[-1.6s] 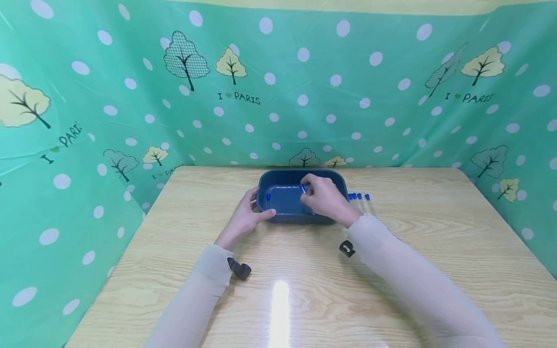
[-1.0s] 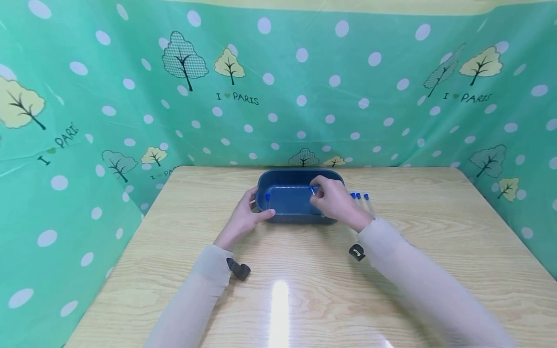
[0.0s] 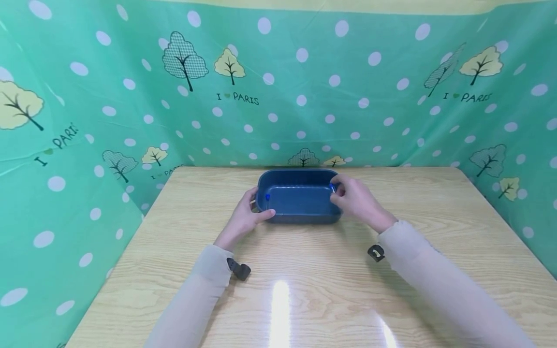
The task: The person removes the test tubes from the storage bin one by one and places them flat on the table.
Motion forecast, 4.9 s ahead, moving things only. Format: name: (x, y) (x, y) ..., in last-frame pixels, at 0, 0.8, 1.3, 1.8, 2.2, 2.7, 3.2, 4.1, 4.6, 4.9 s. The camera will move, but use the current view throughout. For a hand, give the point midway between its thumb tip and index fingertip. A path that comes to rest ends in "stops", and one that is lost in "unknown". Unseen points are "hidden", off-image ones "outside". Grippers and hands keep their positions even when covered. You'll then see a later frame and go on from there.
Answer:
clear test tube with blue cap: (337, 192) (353, 191) (361, 192) (368, 192) (374, 193) (381, 195) (383, 198) (381, 203) stops
right hand: (329, 190) (348, 189) (356, 190) (363, 190) (369, 190) (376, 192) (378, 194) (377, 198) stops

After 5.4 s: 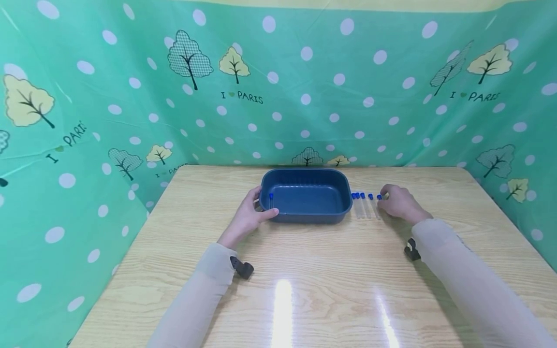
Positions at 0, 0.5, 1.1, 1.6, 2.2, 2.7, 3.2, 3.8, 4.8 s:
right hand: (380, 198) (380, 198) (379, 198) (380, 195) (375, 189) (366, 186) (355, 184) (343, 183) (318, 185)

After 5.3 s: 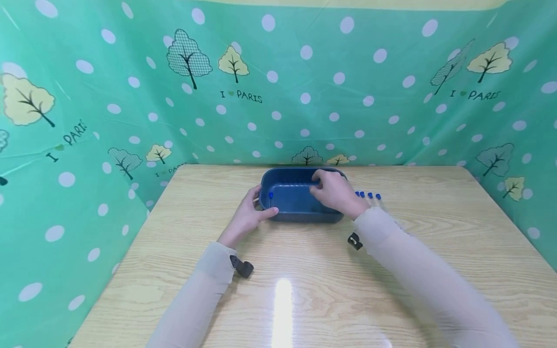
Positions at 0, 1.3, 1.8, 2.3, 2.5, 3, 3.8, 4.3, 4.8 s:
right hand: (309, 184) (285, 191) (278, 192) (275, 192) (273, 193) (270, 194) (264, 198) stops

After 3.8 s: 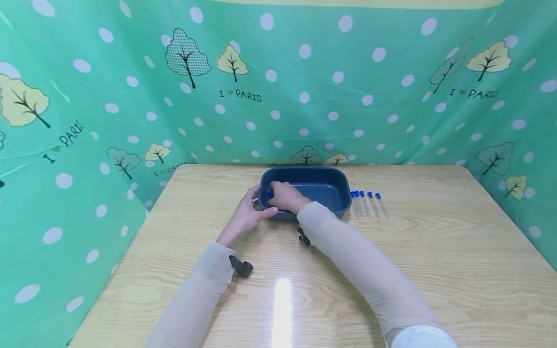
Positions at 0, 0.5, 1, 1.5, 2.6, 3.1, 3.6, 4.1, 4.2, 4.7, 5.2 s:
clear test tube with blue cap: (270, 201) (270, 201) (270, 200) (271, 200) (275, 193) (279, 192) (284, 191) (290, 190) (292, 190) (300, 190) (306, 190)
right hand: (263, 198) (264, 199) (264, 199) (263, 199) (268, 189) (272, 188) (276, 188) (283, 187) (284, 186) (292, 186) (298, 188)

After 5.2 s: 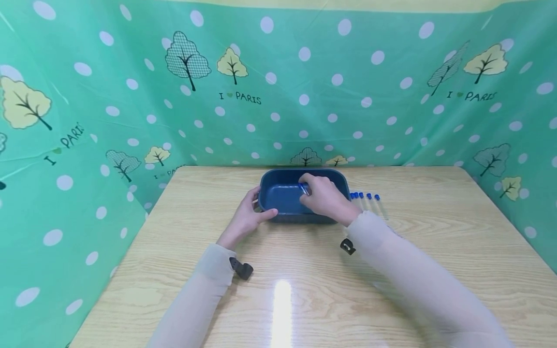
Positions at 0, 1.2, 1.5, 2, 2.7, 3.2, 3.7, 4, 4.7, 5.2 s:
clear test tube with blue cap: (306, 191) (329, 192) (333, 192) (341, 191) (351, 192) (362, 192) (371, 193) (375, 194) (383, 197) (389, 199)
right hand: (298, 189) (321, 190) (325, 190) (334, 189) (347, 190) (357, 191) (365, 191) (370, 192) (379, 193) (384, 195)

